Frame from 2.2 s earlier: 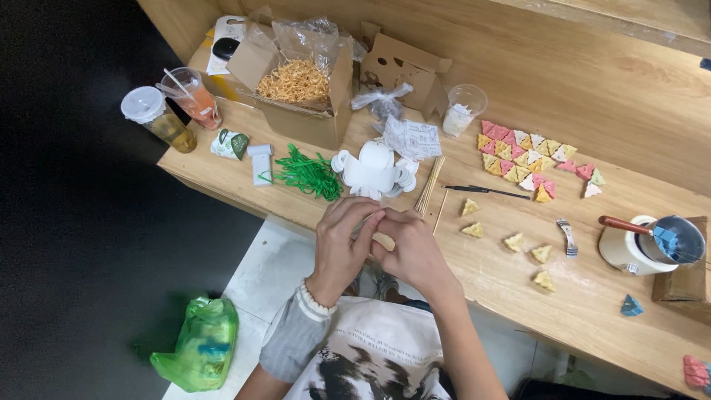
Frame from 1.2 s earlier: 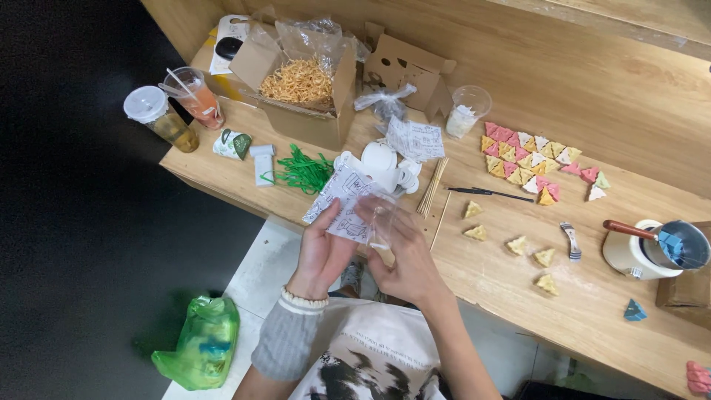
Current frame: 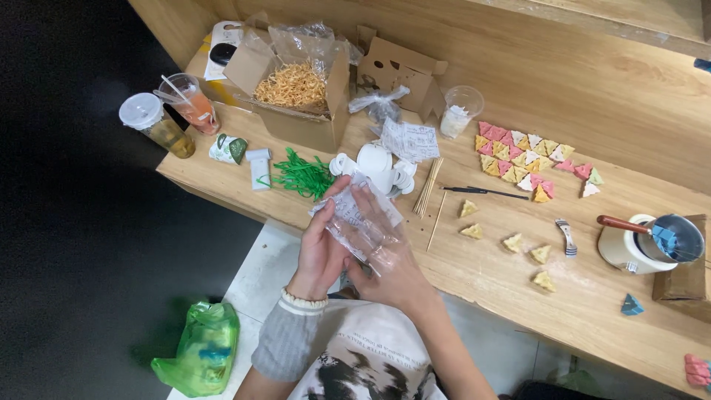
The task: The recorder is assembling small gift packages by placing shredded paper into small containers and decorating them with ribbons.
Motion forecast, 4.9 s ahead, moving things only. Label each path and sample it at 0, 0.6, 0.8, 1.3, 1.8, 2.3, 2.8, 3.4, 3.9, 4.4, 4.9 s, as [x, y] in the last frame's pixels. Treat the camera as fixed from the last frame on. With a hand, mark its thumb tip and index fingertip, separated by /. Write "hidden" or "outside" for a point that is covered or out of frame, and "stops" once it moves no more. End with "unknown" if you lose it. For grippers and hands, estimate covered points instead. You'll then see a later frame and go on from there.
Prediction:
clear printed plastic bag: [358, 222] [368, 217] [379, 221] [376, 203] [387, 218] [368, 213] [366, 219] stops
white and pale green triangular piece: [527, 183] [527, 183] [527, 183] [527, 183] [527, 183] [527, 183] [527, 183] [532, 187] [549, 193] [423, 212] [406, 217]
left hand: [327, 200]/[348, 179] [321, 201]/[343, 171] [328, 200]/[346, 174] [338, 217]/[336, 168] [354, 203]/[372, 202] [338, 204]/[350, 199] [337, 207]/[348, 205] [342, 206]/[353, 204] [339, 208]/[350, 206] stops
right hand: [353, 262]/[333, 224] [352, 260]/[346, 209] [377, 246]/[355, 218] [402, 245]/[375, 222] [396, 235]/[395, 227] [498, 208]/[505, 200] [524, 191]/[536, 167] [515, 191]/[546, 191] [533, 192]/[550, 198] [441, 203]/[426, 206] [425, 208]/[422, 213]

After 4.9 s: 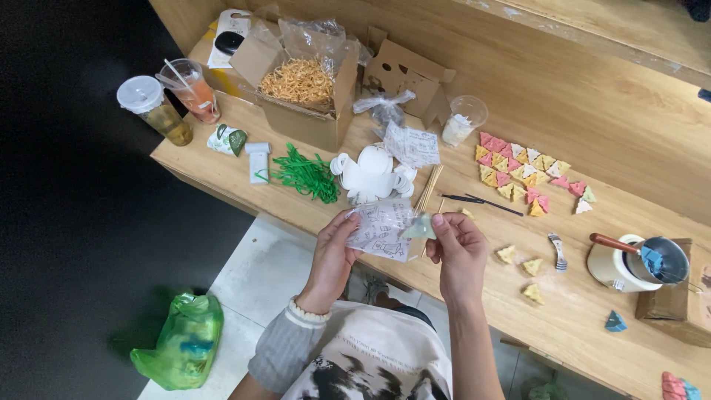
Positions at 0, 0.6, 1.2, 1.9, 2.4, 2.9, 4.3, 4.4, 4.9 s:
clear printed plastic bag: [382, 229] [387, 227] [389, 242] [393, 230] [389, 221] [396, 234] [403, 240] [403, 244] [412, 249]
white and pale green triangular piece: [420, 228] [386, 224] [383, 243] [390, 238] [387, 237] [394, 248] [407, 253] [407, 260] [417, 275]
left hand: [352, 219]/[362, 212] [362, 221]/[375, 214] [367, 220]/[392, 216] [387, 236]/[392, 216] [375, 229]/[371, 201] [378, 229]/[378, 229] [388, 237]/[377, 211] [391, 237]/[389, 221] [406, 256]/[414, 246]
right hand: [438, 219]/[433, 224] [433, 233]/[411, 222] [401, 249]/[390, 247] [414, 236]/[403, 227] [412, 243]/[409, 225] [414, 236]/[410, 232] [426, 238]/[424, 232] [428, 235]/[425, 229] [452, 224]/[434, 236]

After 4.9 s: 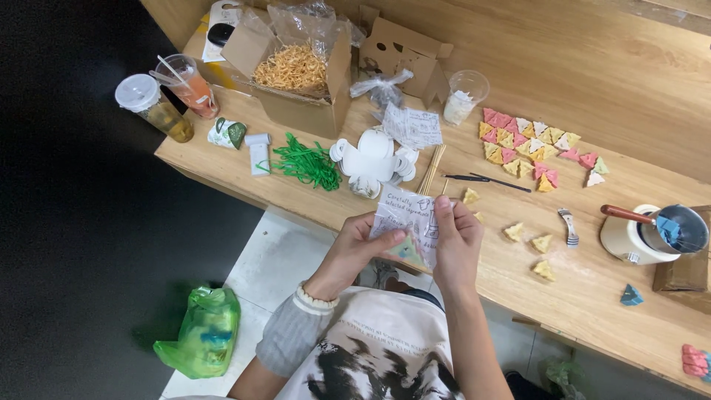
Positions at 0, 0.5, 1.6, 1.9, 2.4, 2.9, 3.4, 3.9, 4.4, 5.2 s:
clear printed plastic bag: [405, 227] [403, 229] [395, 221] [396, 217] [382, 222] [399, 227] [396, 220] [415, 217] [424, 217] [367, 205]
white and pale green triangular piece: [408, 251] [401, 249] [399, 233] [395, 230] [383, 240] [391, 235] [380, 229] [406, 222] [413, 221] [354, 215]
white and green folding paper gift box: [371, 160] [371, 160] [371, 160] [371, 160] [371, 160] [371, 160] [371, 160] [371, 160] [371, 158] [371, 176]
left hand: [399, 233]/[408, 224] [392, 224]/[388, 176] [381, 205]/[378, 191] [381, 203]/[389, 211] [378, 198]/[387, 206] [416, 254]/[402, 187] [402, 237]/[386, 191] [348, 151]/[338, 139] [345, 149]/[343, 148] [316, 150]/[315, 145]
right hand: [445, 199]/[428, 212] [433, 201]/[438, 184] [413, 207]/[408, 213] [418, 205]/[410, 214] [397, 209]/[389, 224] [415, 207]/[402, 216] [397, 220]/[387, 211] [422, 205]/[411, 204] [427, 209]/[418, 208] [363, 196]/[364, 188]

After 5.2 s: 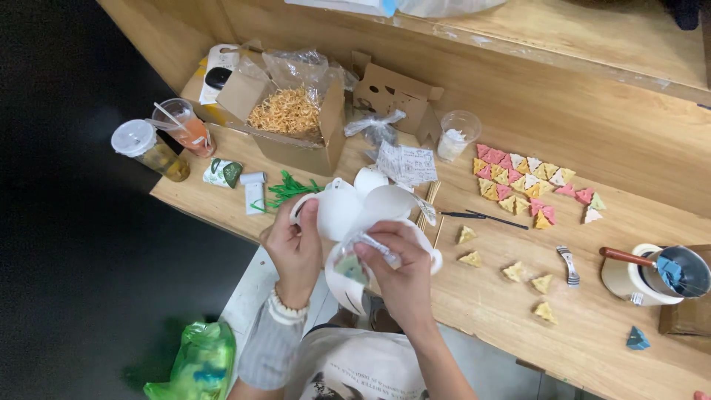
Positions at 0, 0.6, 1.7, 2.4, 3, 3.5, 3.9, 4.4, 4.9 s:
clear printed plastic bag: [364, 258] [380, 255] [327, 245] hidden hidden hidden hidden hidden hidden
white and pale green triangular piece: [352, 268] [374, 267] hidden hidden hidden hidden hidden hidden hidden
white and green folding paper gift box: [367, 239] [374, 261] [328, 245] [327, 260] [351, 258] [352, 275] [355, 278] [361, 275] [363, 277]
left hand: [313, 204]/[313, 198] [362, 254]/[368, 237] [317, 252]/[317, 234] [327, 267]/[316, 230] [338, 257]/[345, 235] [349, 263]/[349, 250] [351, 267]/[353, 259] [359, 265]/[356, 256] [359, 269]/[351, 257]
right hand: [360, 249]/[362, 240] [375, 239]/[379, 229] [407, 251]/[394, 238] [363, 263]/[360, 260] [383, 254]/[378, 253] [397, 245]/[370, 224] [383, 261]/[364, 244] [386, 254]/[373, 248] [380, 259]/[376, 251]

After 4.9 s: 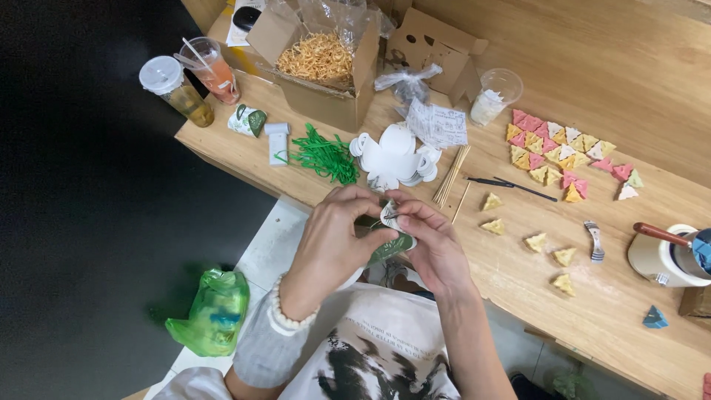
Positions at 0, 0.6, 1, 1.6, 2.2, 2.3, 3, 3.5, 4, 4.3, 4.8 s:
clear printed plastic bag: hidden [373, 239] [378, 239] [379, 234] [267, 178] [252, 171] hidden hidden hidden hidden hidden
white and green folding paper gift box: [390, 233] [387, 232] [389, 237] [376, 233] [267, 180] [252, 172] [293, 77] [313, 72] [310, 73] [311, 72] [304, 74]
clump of tan shredded paper: hidden hidden hidden hidden hidden hidden [344, 33] [314, 59] [311, 62] [313, 71] [309, 72]
left hand: [384, 227]/[377, 214] [376, 220]/[374, 203] [354, 253]/[355, 232] [356, 262]/[364, 175] [271, 189]/[258, 156] [258, 179]/[250, 152] [292, 82]/[285, 60] [313, 82]/[311, 54] [307, 82]/[303, 54] [317, 86]/[309, 53] [307, 83]/[295, 49]
right hand: [404, 221]/[401, 212] [409, 219]/[404, 212] [420, 219]/[414, 214] [396, 197]/[389, 196] [325, 71]/[313, 63] [320, 75]/[308, 46] [354, 37]/[341, 28] [321, 64]/[317, 51] [335, 80]/[313, 59] [342, 79]/[317, 56] [323, 71]/[322, 66]

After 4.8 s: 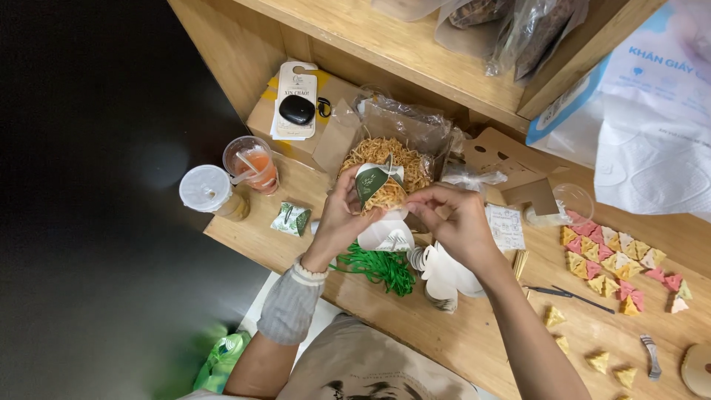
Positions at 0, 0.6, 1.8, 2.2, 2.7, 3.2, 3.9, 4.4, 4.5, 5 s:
white and green folding paper gift box: [381, 198] [388, 199] [391, 200] [383, 196] [376, 194] [371, 199] [329, 205] [329, 201] [339, 193] [377, 184]
clump of tan shredded paper: [387, 197] [387, 201] [402, 206] [398, 194] [378, 198] [360, 198] [338, 196] [337, 193] [347, 186] hidden
clump of tan shredded paper: hidden hidden hidden hidden hidden hidden hidden [406, 138] [420, 129] [382, 177]
left hand: [385, 210]/[370, 168] [390, 216]/[381, 172] [394, 214]/[383, 174] [387, 206]/[373, 172] [380, 205]/[368, 175] [377, 215]/[366, 180] [333, 215]/[318, 183] [330, 212]/[308, 172] [342, 203]/[322, 166] [371, 183]/[365, 141]
right hand: [412, 210]/[410, 201] [418, 185]/[411, 164] [427, 232]/[401, 194] [406, 203]/[398, 180] [393, 205]/[385, 192] [382, 198]/[386, 190] [420, 180]/[419, 173] [422, 139]/[410, 133] [433, 132]/[432, 120] [394, 198]/[391, 188]

